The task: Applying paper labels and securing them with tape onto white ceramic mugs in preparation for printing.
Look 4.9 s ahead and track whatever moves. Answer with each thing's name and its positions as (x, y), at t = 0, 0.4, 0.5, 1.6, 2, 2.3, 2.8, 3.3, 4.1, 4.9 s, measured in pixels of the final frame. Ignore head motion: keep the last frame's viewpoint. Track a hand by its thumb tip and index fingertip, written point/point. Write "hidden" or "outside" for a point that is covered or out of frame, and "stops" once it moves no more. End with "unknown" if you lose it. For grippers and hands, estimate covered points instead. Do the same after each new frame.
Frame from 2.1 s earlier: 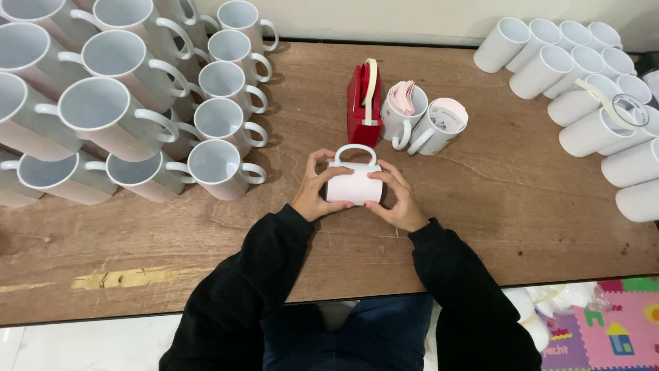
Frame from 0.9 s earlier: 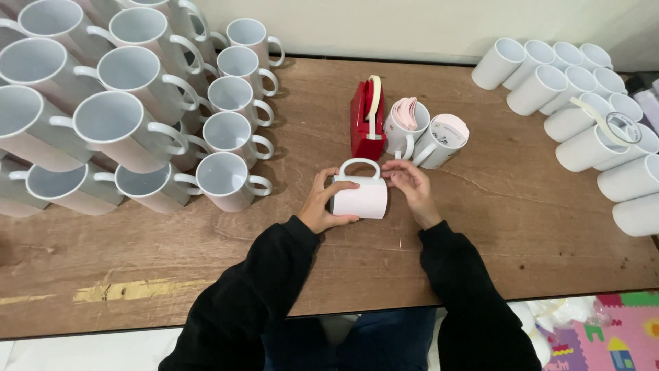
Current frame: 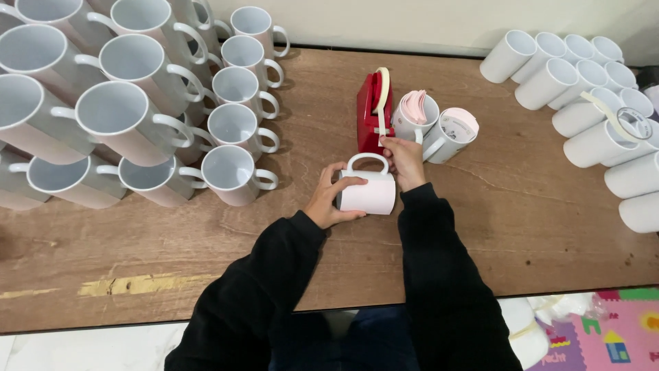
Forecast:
pale pink paper label: (368, 195) (368, 196) (369, 196) (362, 198) (365, 196) (369, 185) (369, 180) stops
small piece of tape: (382, 134) (385, 145) (397, 146) (369, 183) hidden hidden hidden hidden hidden hidden
small piece of tape: hidden hidden hidden hidden hidden hidden hidden hidden (384, 136) (396, 191)
left hand: (365, 217)/(363, 181) (364, 217)/(363, 181) (365, 217)/(364, 181) (364, 218)/(363, 181) (366, 217)/(365, 179) (369, 208)/(362, 158) (368, 195)/(352, 205) (368, 197)/(348, 207) (366, 197)/(346, 207) (367, 193)/(351, 202)
right hand: (382, 138)/(383, 140) (384, 148)/(384, 145) (397, 149)/(397, 146) (372, 186)/(373, 183) (377, 193)/(375, 185) (381, 203)/(384, 170) (381, 198)/(384, 163) (388, 127)/(384, 125) (383, 137)/(383, 139) (395, 192)/(396, 190)

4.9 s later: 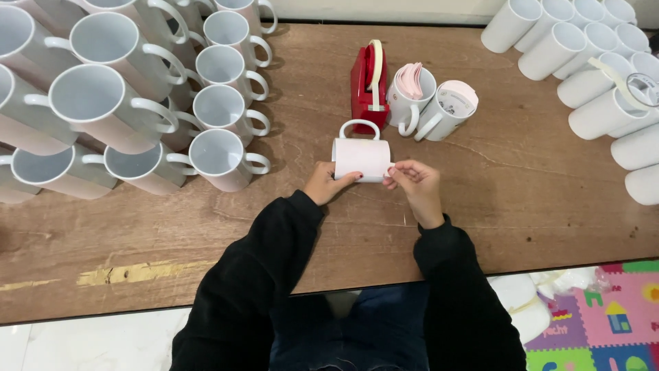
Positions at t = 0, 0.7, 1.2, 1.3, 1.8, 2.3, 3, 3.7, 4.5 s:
white ceramic mug: (361, 159) (362, 158) (360, 159) (360, 158) (362, 163) (363, 170) (364, 172) (372, 176) (370, 174)
small piece of tape: (390, 169) (365, 179) hidden hidden hidden hidden hidden hidden hidden
left hand: (360, 172)/(344, 182) (361, 174)/(343, 185) (361, 174)/(342, 183) (360, 174)/(342, 183) (362, 176)/(345, 188) (360, 196)/(352, 192) (356, 175)/(359, 161) (366, 191)/(365, 177) (362, 190)/(361, 178)
right hand: (389, 170)/(391, 168) (368, 178)/(376, 173) (363, 166)/(371, 153) (364, 167)/(371, 150) (361, 183)/(380, 152) (377, 202)/(386, 141) (392, 184)/(380, 170) (411, 185)/(418, 136) (474, 97)/(480, 92)

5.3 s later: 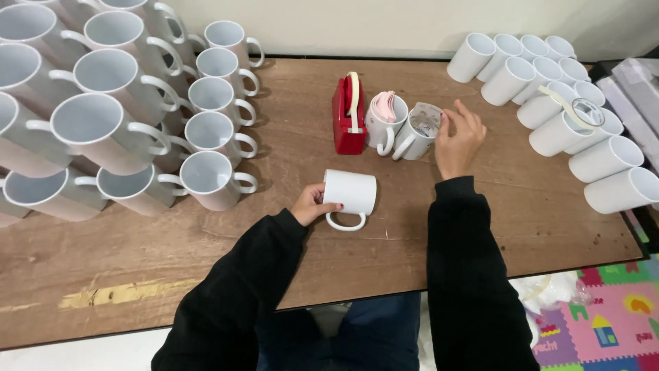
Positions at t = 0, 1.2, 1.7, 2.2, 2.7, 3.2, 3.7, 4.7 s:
pale pink paper label: (428, 116) (348, 179) (351, 186) (352, 184) (351, 185) (351, 184) (349, 187) (347, 190)
left hand: (344, 206)/(344, 193) (341, 178)/(322, 154) (352, 201)/(353, 175) (357, 199)/(352, 171) (355, 200)/(352, 172) (355, 199)/(352, 171) (353, 200)/(350, 173) (351, 206)/(348, 178)
right hand: (444, 115)/(446, 115) (357, 193)/(360, 172) (358, 214)/(362, 166) (366, 201)/(363, 163) (365, 208)/(364, 166) (373, 181)/(365, 165) (364, 131)/(363, 125) (357, 147)/(356, 147)

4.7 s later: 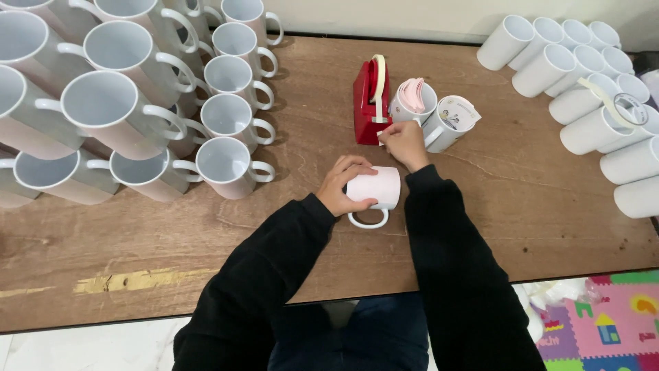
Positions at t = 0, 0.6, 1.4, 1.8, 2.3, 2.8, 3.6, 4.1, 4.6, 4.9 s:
small piece of tape: (381, 138) (377, 165) (372, 165) hidden hidden hidden hidden hidden hidden hidden
small piece of tape: hidden hidden hidden hidden hidden hidden hidden (381, 130) (392, 136) (402, 167)
right hand: (383, 137)/(381, 137) (377, 170)/(376, 167) (373, 166)/(380, 146) (385, 155)/(390, 129) (386, 116)/(383, 114) (384, 118)/(382, 116) (387, 130)/(386, 137) (384, 134)/(393, 129) (393, 135)/(395, 136) (402, 173)/(400, 172)

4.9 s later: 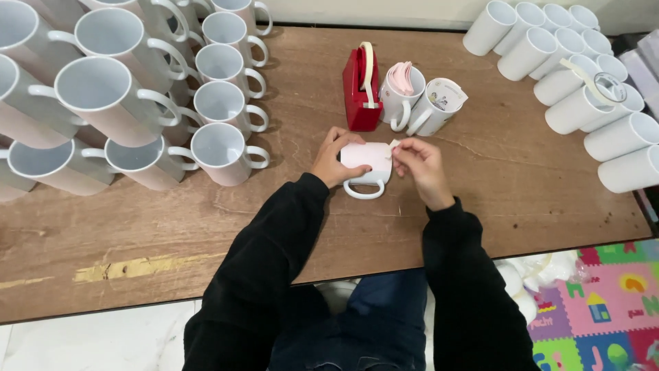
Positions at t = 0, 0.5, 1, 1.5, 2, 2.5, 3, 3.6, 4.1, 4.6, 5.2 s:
white ceramic mug: (367, 165) (365, 165) (364, 164) (365, 165) (366, 164) (367, 165) (365, 161) (295, 69) outside outside outside
pale pink paper label: (367, 157) (364, 155) (364, 154) (365, 155) (366, 156) (367, 158) (366, 155) (293, 93) outside outside outside
small piece of tape: (393, 145) (376, 164) (370, 169) (370, 171) hidden hidden hidden hidden hidden hidden hidden
left hand: (370, 170)/(363, 143) (370, 169)/(363, 141) (370, 172)/(362, 143) (370, 172)/(362, 143) (371, 176)/(363, 144) (369, 173)/(364, 144) (369, 160)/(361, 141) (264, 52)/(255, 32) outside (223, 3)/outside (384, 10)/outside
right hand: (393, 151)/(392, 150) (375, 167)/(376, 164) (373, 167)/(372, 166) (375, 170)/(375, 169) (366, 158)/(379, 134) (368, 183)/(378, 136) (351, 199)/(356, 182) (329, 38)/(334, 62) outside outside outside

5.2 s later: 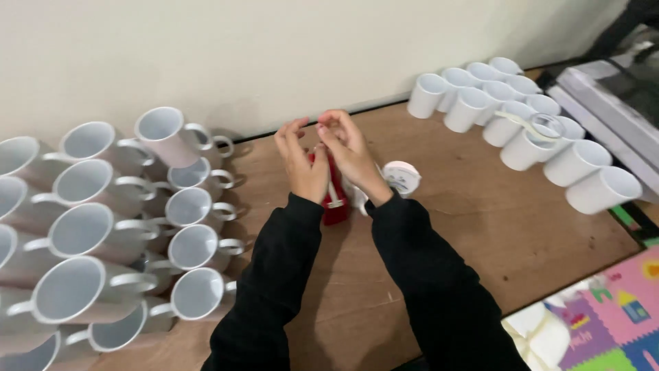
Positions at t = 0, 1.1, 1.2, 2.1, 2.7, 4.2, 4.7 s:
white ceramic mug: (466, 109) (469, 106) (470, 108) (342, 287) (340, 278) (342, 271) (337, 264)
pale pink paper label: hidden hidden hidden hidden hidden (372, 225) (345, 277)
left hand: (321, 148)/(309, 123) (473, 115)/(475, 115) (476, 115)/(478, 114) (340, 280)/(336, 286) (338, 273)/(338, 280) (324, 262)/(332, 260) (336, 274)/(337, 271)
right hand: (321, 129)/(320, 117) (480, 127)/(473, 125) (474, 129)/(479, 123) (352, 316)/(348, 273) (358, 265)/(364, 233) (377, 209)/(381, 204) (324, 273)/(313, 254)

